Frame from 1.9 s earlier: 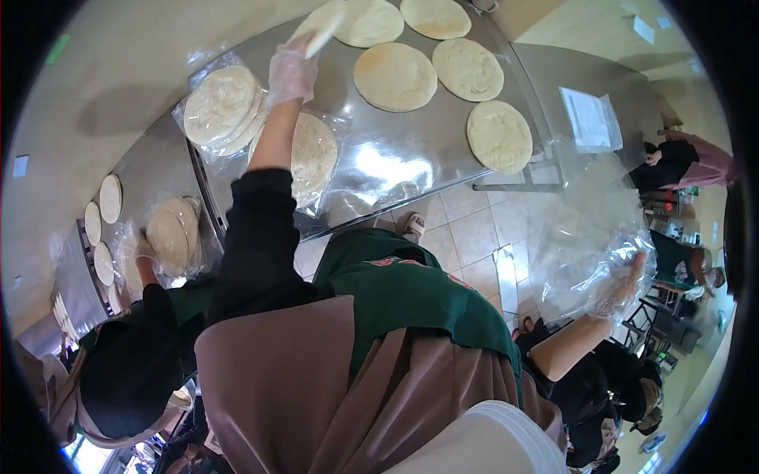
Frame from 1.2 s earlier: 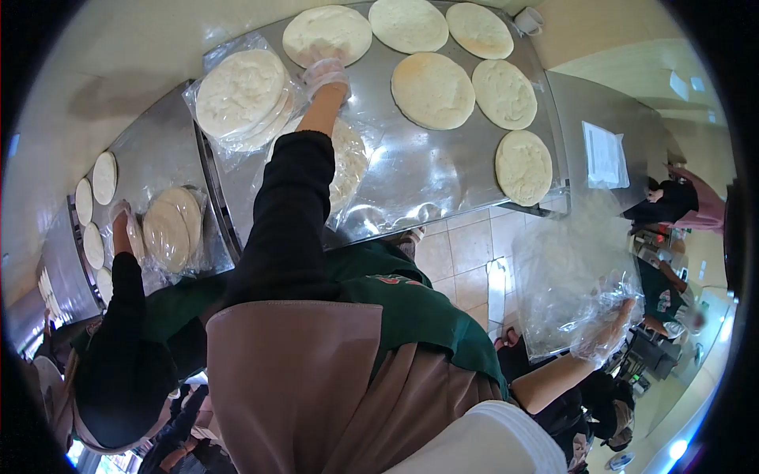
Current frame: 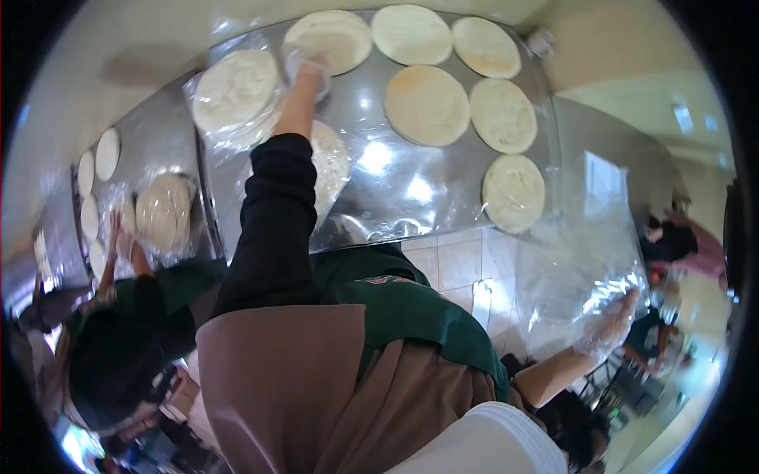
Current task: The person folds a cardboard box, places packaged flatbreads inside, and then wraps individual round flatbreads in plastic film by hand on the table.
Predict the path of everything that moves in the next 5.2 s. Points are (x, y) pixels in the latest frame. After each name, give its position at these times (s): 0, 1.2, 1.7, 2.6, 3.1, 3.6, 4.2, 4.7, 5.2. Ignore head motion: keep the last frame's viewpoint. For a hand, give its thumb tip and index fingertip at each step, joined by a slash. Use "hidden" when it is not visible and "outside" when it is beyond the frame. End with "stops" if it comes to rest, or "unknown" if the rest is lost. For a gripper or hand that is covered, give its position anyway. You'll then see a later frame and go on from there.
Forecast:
round flatbread: (235, 90) (243, 85) (248, 84) (448, 161) (464, 278) (459, 268) (456, 268) (465, 265) (472, 249)
bunch of clear plastic film: (578, 261) (533, 232) (523, 259) (431, 273) (544, 303) (537, 314) (534, 321) (530, 321) (546, 271)
clear plastic wrapper: (232, 89) (240, 88) (245, 86) (431, 178) (455, 279) (459, 279) (452, 275) (467, 264) (456, 246)
left hand: (326, 64)/(316, 50) (222, 101)/(216, 104) (225, 105)/(214, 101) (325, 201)/(328, 172) (382, 300)/(399, 320) (400, 236)/(440, 227) (432, 203)/(440, 193) (322, 135)/(358, 131) (376, 183)/(380, 186)
right hand: (635, 294)/(625, 283) (614, 271)/(610, 250) (601, 303)/(610, 278) (512, 226)/(498, 204) (571, 270)/(548, 239) (561, 298)/(541, 268) (557, 305)/(535, 274) (548, 309)/(532, 277) (542, 316)/(553, 284)

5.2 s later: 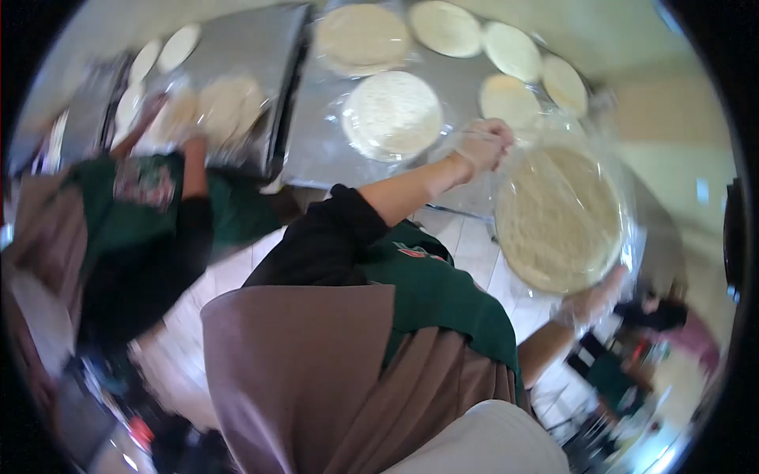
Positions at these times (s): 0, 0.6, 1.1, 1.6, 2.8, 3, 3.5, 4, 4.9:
round flatbread: (559, 219) (544, 256) (493, 338) (522, 294) (550, 222) (576, 222) (540, 229) (534, 252) (534, 252)
pitted round flatbread: (394, 114) (394, 114) (394, 114) (394, 114) (394, 114) (394, 114) (394, 114) (394, 114) (335, 180)
bunch of clear plastic film: (617, 243) (607, 254) (590, 241) (571, 263) (619, 290) (628, 299) (623, 301) (633, 278) (640, 278)
clear plastic wrapper: (555, 207) (540, 221) (493, 240) (507, 243) (613, 246) hidden hidden hidden hidden
clear plastic wrapper: (394, 116) (394, 116) (394, 116) (394, 116) (394, 116) (394, 116) (394, 116) (394, 116) (332, 193)
left hand: (508, 136)/(509, 140) (423, 174)/(430, 185) (401, 213)/(418, 198) (446, 222)/(438, 189) (497, 201)/(499, 194) (524, 208)/(522, 189) (497, 238)/(519, 221) (382, 131)/(372, 131) (302, 204)/(275, 189)
right hand: (615, 276)/(616, 260) (621, 233)/(600, 206) (595, 229)/(569, 197) (563, 241)/(551, 227) (653, 296)/(650, 282) (655, 331)/(656, 318) (650, 339)/(654, 331) (662, 321)/(664, 310) (694, 312)/(687, 297)

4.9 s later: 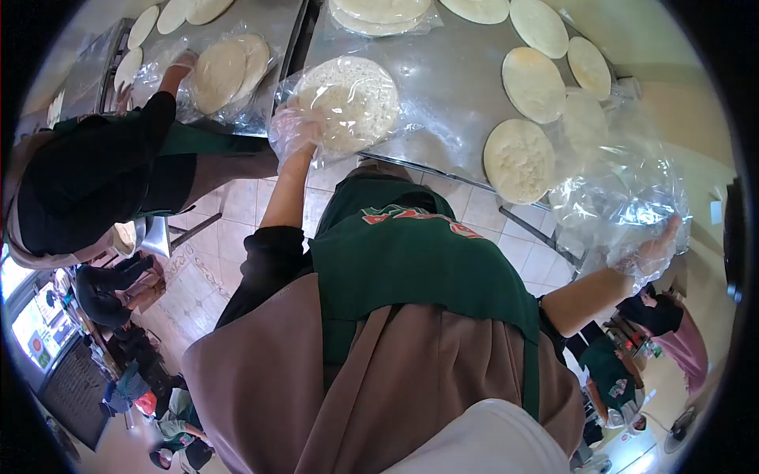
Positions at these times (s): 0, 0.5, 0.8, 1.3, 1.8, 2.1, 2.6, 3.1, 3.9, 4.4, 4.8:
pitted round flatbread: (346, 103) (349, 99) (364, 95) (450, 152) (488, 156) (510, 151) (532, 161) (548, 164) (575, 187) (588, 199) (595, 214)
bunch of clear plastic film: (619, 190) (615, 182) (605, 184) (584, 153) (571, 177) (603, 183) (626, 199) (631, 221) (651, 238) (660, 243) (664, 261)
clear plastic wrapper: (344, 105) (349, 103) (365, 99) (452, 150) (487, 157) (512, 152) (536, 162) (553, 172) (576, 183) (582, 187) (595, 209)
left hand: (319, 112)/(296, 101) (314, 107)/(310, 101) (342, 109)/(329, 84) (450, 138)/(470, 119) (522, 144)/(532, 124) (501, 121)/(513, 95) (543, 121)/(550, 106) (525, 86)/(531, 72) (501, 93)/(495, 91) (528, 127)/(532, 125) (551, 179)/(552, 166)
right hand: (678, 218)/(672, 215) (666, 206)/(659, 208) (643, 189)/(646, 178) (594, 119)/(583, 104) (556, 160)/(547, 141) (605, 162)/(588, 144) (637, 182)/(616, 160) (649, 204)/(629, 178) (663, 246)/(649, 214) (667, 254)/(656, 221) (670, 267)/(659, 234)

